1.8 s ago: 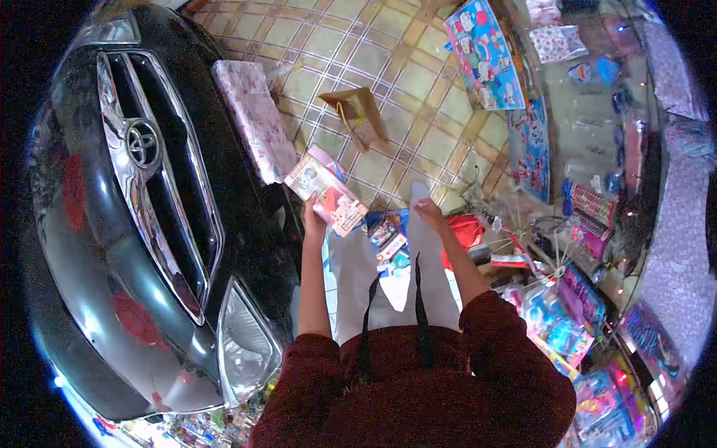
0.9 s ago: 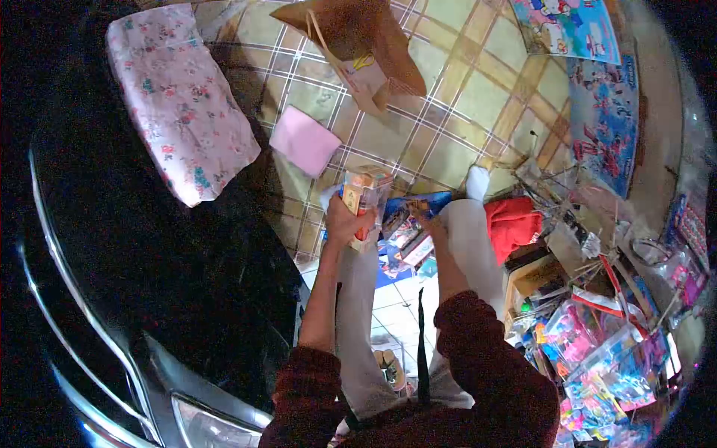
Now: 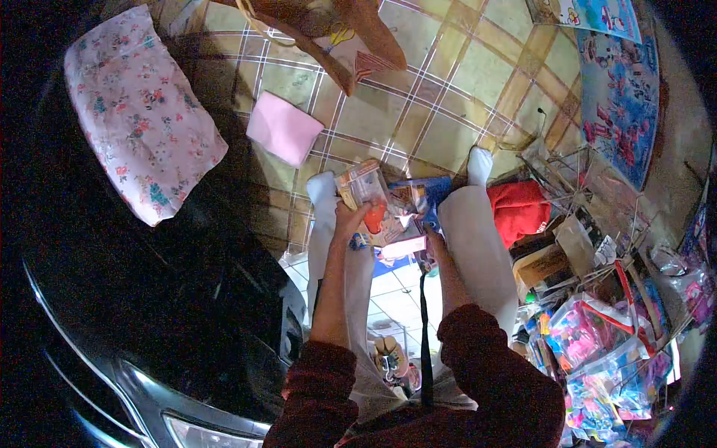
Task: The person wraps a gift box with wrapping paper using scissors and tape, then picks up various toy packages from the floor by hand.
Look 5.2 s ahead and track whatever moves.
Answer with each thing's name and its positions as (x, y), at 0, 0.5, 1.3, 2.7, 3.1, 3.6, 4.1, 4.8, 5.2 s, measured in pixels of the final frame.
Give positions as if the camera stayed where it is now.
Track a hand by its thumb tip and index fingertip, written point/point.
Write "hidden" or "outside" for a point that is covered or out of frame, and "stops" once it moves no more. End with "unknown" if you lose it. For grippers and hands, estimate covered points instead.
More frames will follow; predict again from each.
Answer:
peach doll box with clear window: (370, 202) (404, 182) outside hidden hidden hidden hidden hidden hidden
black and teal toy car box: (429, 257) (429, 257) (429, 257) hidden (449, 266) (451, 257) (439, 262) (498, 309) hidden
left hand: (373, 206)/(358, 194) (389, 185)/(400, 183) outside (322, 230)/(336, 209) (366, 281)/(376, 258) (345, 256)/(348, 244) (369, 254)/(370, 245) (550, 394)/(430, 297) unknown
right hand: (425, 226)/(444, 217) (416, 212)/(428, 198) outside (429, 246)/(433, 234) (434, 295)/(443, 279) (450, 247)/(462, 247) (433, 263)/(438, 256) (603, 443)/(627, 423) unknown

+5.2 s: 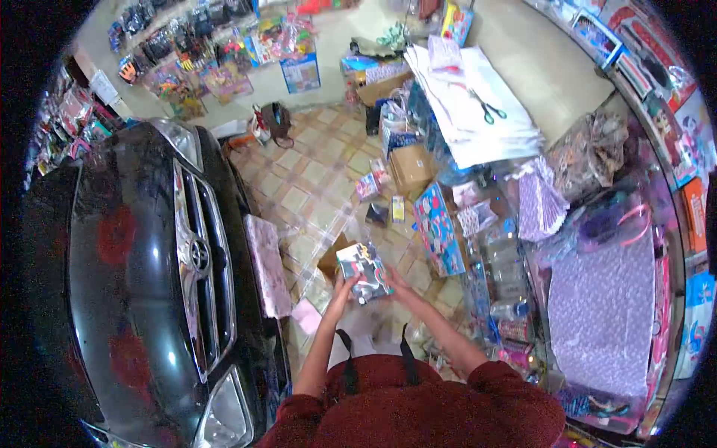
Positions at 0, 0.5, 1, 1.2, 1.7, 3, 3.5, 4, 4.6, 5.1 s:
pink toy set box: (367, 186) (367, 186) (367, 186) (367, 186) (367, 186) (367, 186) (367, 186) (355, 168) (353, 137) (352, 43)
black and teal toy car box: (365, 272) (356, 139) (363, 72) (357, 68) (312, 84) (341, 153) (338, 155) (334, 148) (333, 105) (326, 49)
small yellow and blue packet: (398, 208) (398, 208) (398, 208) (398, 208) (398, 208) (402, 217) (382, 185) (364, 174) hidden hidden
left hand: (353, 276)/(348, 265) (351, 170)/(347, 166) (354, 112)/(350, 114) (346, 103)/(341, 108) (313, 113)/(308, 120) (343, 173)/(330, 168) (340, 170)/(331, 174) (333, 164)/(330, 169) (332, 130)/(333, 137) (309, 82)/(315, 87)
right hand: (381, 275)/(382, 262) (364, 186)/(375, 168) (370, 115)/(374, 110) (367, 108)/(373, 111) (330, 119)/(329, 126) (392, 215)/(406, 209) (372, 183)/(385, 175) (355, 165)/(365, 153) (350, 135)/(363, 132) (355, 44)/(369, 31)

